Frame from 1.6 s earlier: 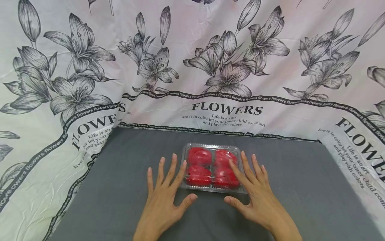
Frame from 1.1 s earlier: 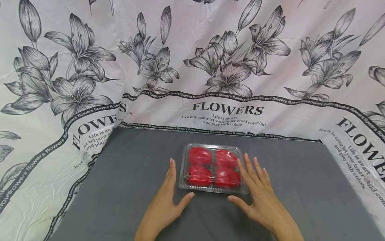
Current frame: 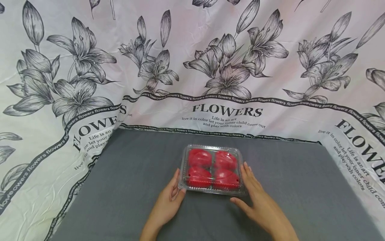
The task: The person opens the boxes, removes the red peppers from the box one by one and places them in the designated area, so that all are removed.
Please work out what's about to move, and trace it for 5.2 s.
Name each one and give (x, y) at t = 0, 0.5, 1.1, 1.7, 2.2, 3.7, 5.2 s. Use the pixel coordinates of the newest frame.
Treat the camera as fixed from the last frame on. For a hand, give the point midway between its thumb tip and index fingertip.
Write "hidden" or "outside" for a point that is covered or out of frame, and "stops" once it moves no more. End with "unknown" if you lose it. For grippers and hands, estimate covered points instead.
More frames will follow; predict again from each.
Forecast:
clear plastic clamshell box lid: (213, 168) (213, 167) (213, 167) (213, 167) (212, 167) (213, 156) (216, 140)
right hand: (238, 182) (238, 180) (239, 180) (240, 181) (239, 180) (250, 168) (252, 147)

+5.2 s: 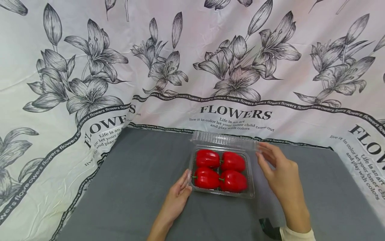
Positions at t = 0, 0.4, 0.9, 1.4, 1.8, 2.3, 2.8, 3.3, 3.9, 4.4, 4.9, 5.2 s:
clear plastic clamshell box lid: (224, 142) (224, 139) (223, 135) (222, 134) (222, 132) (223, 130) stops
left hand: (194, 176) (193, 176) (193, 176) (193, 175) (193, 175) (193, 175) (193, 175) (193, 175) (193, 174) (194, 165) (194, 160) (194, 160)
right hand: (261, 150) (262, 143) (262, 138) (258, 137) (257, 136) (254, 135) (252, 135) (252, 135) (252, 136) (250, 138) (250, 142) (249, 145)

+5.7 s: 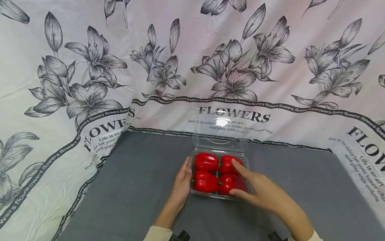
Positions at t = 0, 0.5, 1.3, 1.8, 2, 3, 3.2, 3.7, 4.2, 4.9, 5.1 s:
red bell pepper: (232, 185) (232, 185) (231, 185) (232, 185) (232, 185) (236, 178) (242, 173) (256, 164) (263, 161) stops
right hand: (233, 175) (232, 181) (231, 185) (231, 185) (232, 184) (239, 177) (245, 172) (256, 164) (264, 160) stops

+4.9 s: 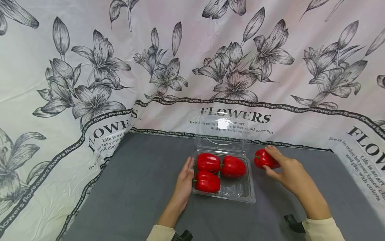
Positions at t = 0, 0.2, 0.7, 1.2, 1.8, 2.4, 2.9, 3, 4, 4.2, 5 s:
right hand: (268, 158) (267, 158) (266, 159) (265, 160) (264, 160) (264, 159) (260, 157) (258, 157) (236, 164) (233, 166) (231, 167)

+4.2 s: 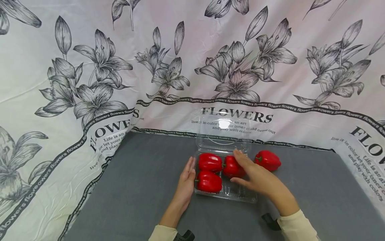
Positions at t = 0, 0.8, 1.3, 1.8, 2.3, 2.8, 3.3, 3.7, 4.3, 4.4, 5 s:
red bell pepper: (235, 167) (235, 167) (235, 167) (235, 167) (234, 166) (235, 164) (236, 162) (238, 160) (244, 157) (245, 157) (252, 156)
right hand: (235, 166) (233, 167) (233, 166) (233, 166) (233, 165) (234, 163) (235, 161) (238, 160) (245, 158) (245, 158) (253, 155)

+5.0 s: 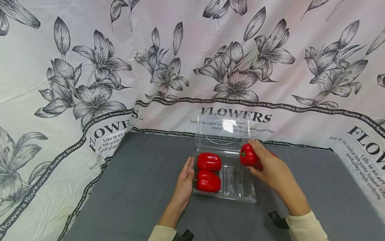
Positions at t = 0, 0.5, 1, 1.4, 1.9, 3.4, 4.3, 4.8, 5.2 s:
red bell pepper: (251, 155) (258, 154) (265, 153) (272, 153) (280, 155) (293, 160) (297, 164) stops
right hand: (252, 155) (259, 153) (267, 153) (272, 152) (280, 154) (292, 159) (296, 163) stops

